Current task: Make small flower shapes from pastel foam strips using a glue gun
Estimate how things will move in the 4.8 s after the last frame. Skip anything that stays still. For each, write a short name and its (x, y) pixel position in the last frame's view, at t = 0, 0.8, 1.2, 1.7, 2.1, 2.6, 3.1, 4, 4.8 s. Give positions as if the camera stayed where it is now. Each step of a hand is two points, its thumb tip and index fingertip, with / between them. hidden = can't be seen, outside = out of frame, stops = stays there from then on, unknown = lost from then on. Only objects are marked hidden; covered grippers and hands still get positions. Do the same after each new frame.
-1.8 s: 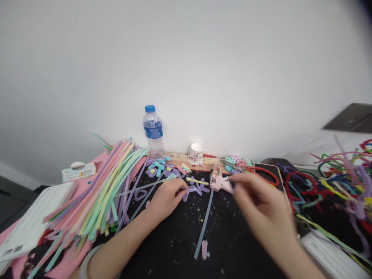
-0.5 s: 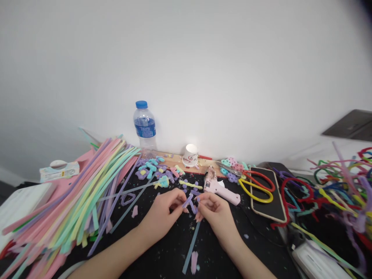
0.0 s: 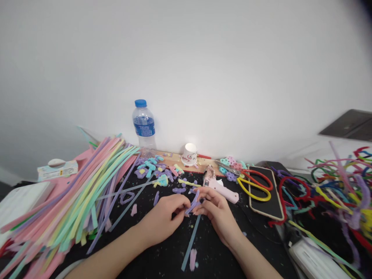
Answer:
short purple fuzzy strip: (193, 202) (193, 206) (189, 210) (191, 211) (190, 210) (190, 204) (187, 218) stops
left hand: (182, 211)/(191, 212) (188, 211)/(184, 218) (194, 216)/(192, 208) (194, 219)/(190, 218) (189, 209)/(189, 217) (187, 202)/(187, 209) (187, 218)/(181, 226) (184, 223)/(180, 228) (186, 231)/(182, 237)
right hand: (200, 201)/(197, 192) (195, 201)/(198, 200) (193, 206)/(196, 205) (190, 210)/(193, 210) (193, 204)/(195, 207) (193, 205)/(193, 210) (191, 220)/(186, 223) (188, 221)/(185, 223) (183, 227)/(191, 233)

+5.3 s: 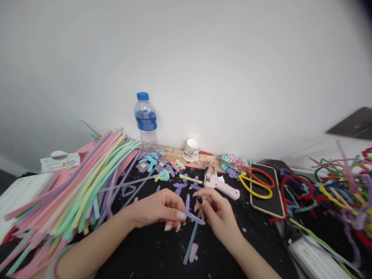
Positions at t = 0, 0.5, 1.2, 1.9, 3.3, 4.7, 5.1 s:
short purple fuzzy strip: (191, 215) (188, 229) (195, 206) (189, 200) (190, 207) (192, 199) (193, 206)
left hand: (187, 218)/(182, 223) (184, 226)/(180, 229) (192, 214)/(189, 221) (192, 199)/(190, 198) (192, 207)/(187, 207) (192, 202)/(188, 193) (194, 207)/(192, 205)
right hand: (199, 200)/(194, 201) (190, 228)/(184, 224) (192, 208)/(200, 222) (190, 205)/(193, 206) (195, 198)/(197, 208) (193, 204)/(197, 211) (198, 200)/(202, 213)

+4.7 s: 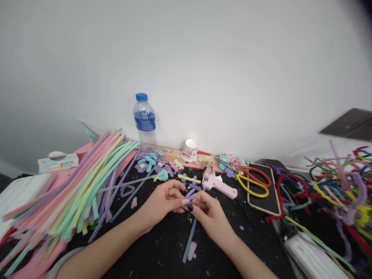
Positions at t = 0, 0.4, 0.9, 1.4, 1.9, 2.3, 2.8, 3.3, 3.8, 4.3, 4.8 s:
short purple fuzzy strip: (190, 198) (191, 205) (192, 203) (193, 204) (193, 212) (192, 207) (191, 209) (189, 201) (189, 202) (189, 212) (191, 206)
left hand: (190, 201)/(186, 192) (192, 206)/(191, 204) (192, 203)/(189, 202) (193, 204)/(190, 203) (195, 211)/(193, 209) (192, 205)/(191, 200) (193, 205)/(186, 212) (186, 193)/(181, 205) (192, 204)/(183, 212) (191, 214)/(182, 219) (194, 207)/(187, 214)
right hand: (191, 203)/(195, 210) (196, 199)/(201, 211) (196, 196)/(200, 210) (196, 196)/(199, 209) (196, 198)/(197, 210) (196, 197)/(199, 209) (194, 200)/(198, 211) (188, 206)/(191, 213) (192, 200)/(195, 212) (189, 206)/(189, 204) (194, 198)/(197, 204)

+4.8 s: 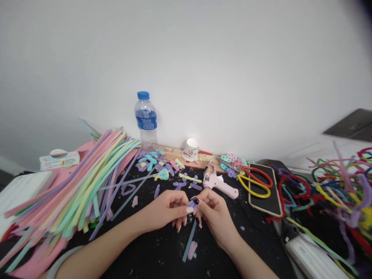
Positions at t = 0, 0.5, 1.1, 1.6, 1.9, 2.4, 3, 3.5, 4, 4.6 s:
left hand: (195, 207)/(188, 214) (192, 203)/(186, 211) (188, 205)/(181, 214) (190, 208)/(186, 213) (187, 206)/(183, 217) (187, 207)/(188, 211) (194, 212)/(192, 209) (193, 204)/(192, 211) (188, 212)/(182, 222) (190, 214)/(185, 226)
right hand: (195, 198)/(198, 204) (196, 196)/(198, 204) (196, 197)/(198, 206) (194, 198)/(198, 207) (192, 199)/(196, 207) (192, 200)/(197, 213) (198, 201)/(197, 211) (196, 204)/(195, 215) (192, 211)/(196, 223) (193, 205)/(198, 218)

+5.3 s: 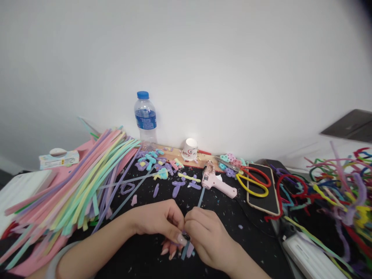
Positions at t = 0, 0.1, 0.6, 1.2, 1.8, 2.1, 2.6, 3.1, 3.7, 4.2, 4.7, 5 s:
short purple fuzzy strip: (185, 235) (185, 235) (189, 215) (187, 219) (184, 225) (186, 219) (189, 211) (192, 206) (192, 201) (191, 201) (188, 189) (183, 185)
left hand: (187, 245)/(178, 248) (187, 244)/(178, 247) (189, 217)/(183, 228) (188, 210)/(184, 221) (185, 235)/(177, 236) (185, 231)/(176, 233) (187, 211)/(181, 220) (188, 206)/(188, 213) (193, 200)/(190, 210) (191, 199)/(191, 202) (185, 189)/(188, 185) (183, 184)/(183, 189)
right hand: (189, 230)/(185, 241) (188, 229)/(188, 243) (193, 212)/(198, 223) (192, 203)/(201, 217) (189, 223)/(188, 235) (189, 222)/(191, 234) (192, 207)/(198, 219) (194, 201)/(201, 214) (198, 197)/(198, 211) (195, 200)/(196, 214) (254, 182)/(255, 172) (253, 184)/(255, 181)

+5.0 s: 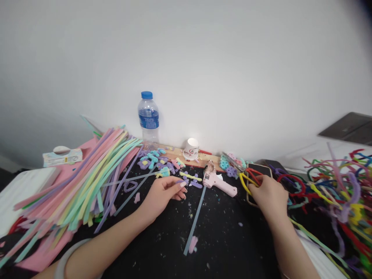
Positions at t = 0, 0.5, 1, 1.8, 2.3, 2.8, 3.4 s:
short purple fuzzy strip: (185, 183) (175, 172) (177, 176) (178, 178) (181, 180) (179, 176) (176, 175)
scissors with red and yellow handles: (243, 172) (215, 185) (202, 195) (202, 196) (203, 196) (202, 191) (199, 193)
left hand: (186, 183)/(186, 187) (175, 173)/(176, 172) (175, 178)/(177, 179) (177, 179)/(179, 181) (179, 179)/(181, 181) (180, 176)/(177, 184) (180, 178)/(177, 187)
right hand: (253, 183)/(255, 181) (214, 193)/(222, 192) (199, 204)/(206, 202) (199, 204)/(210, 207) (199, 203)/(213, 210) (202, 202)/(208, 199) (200, 203)/(205, 198)

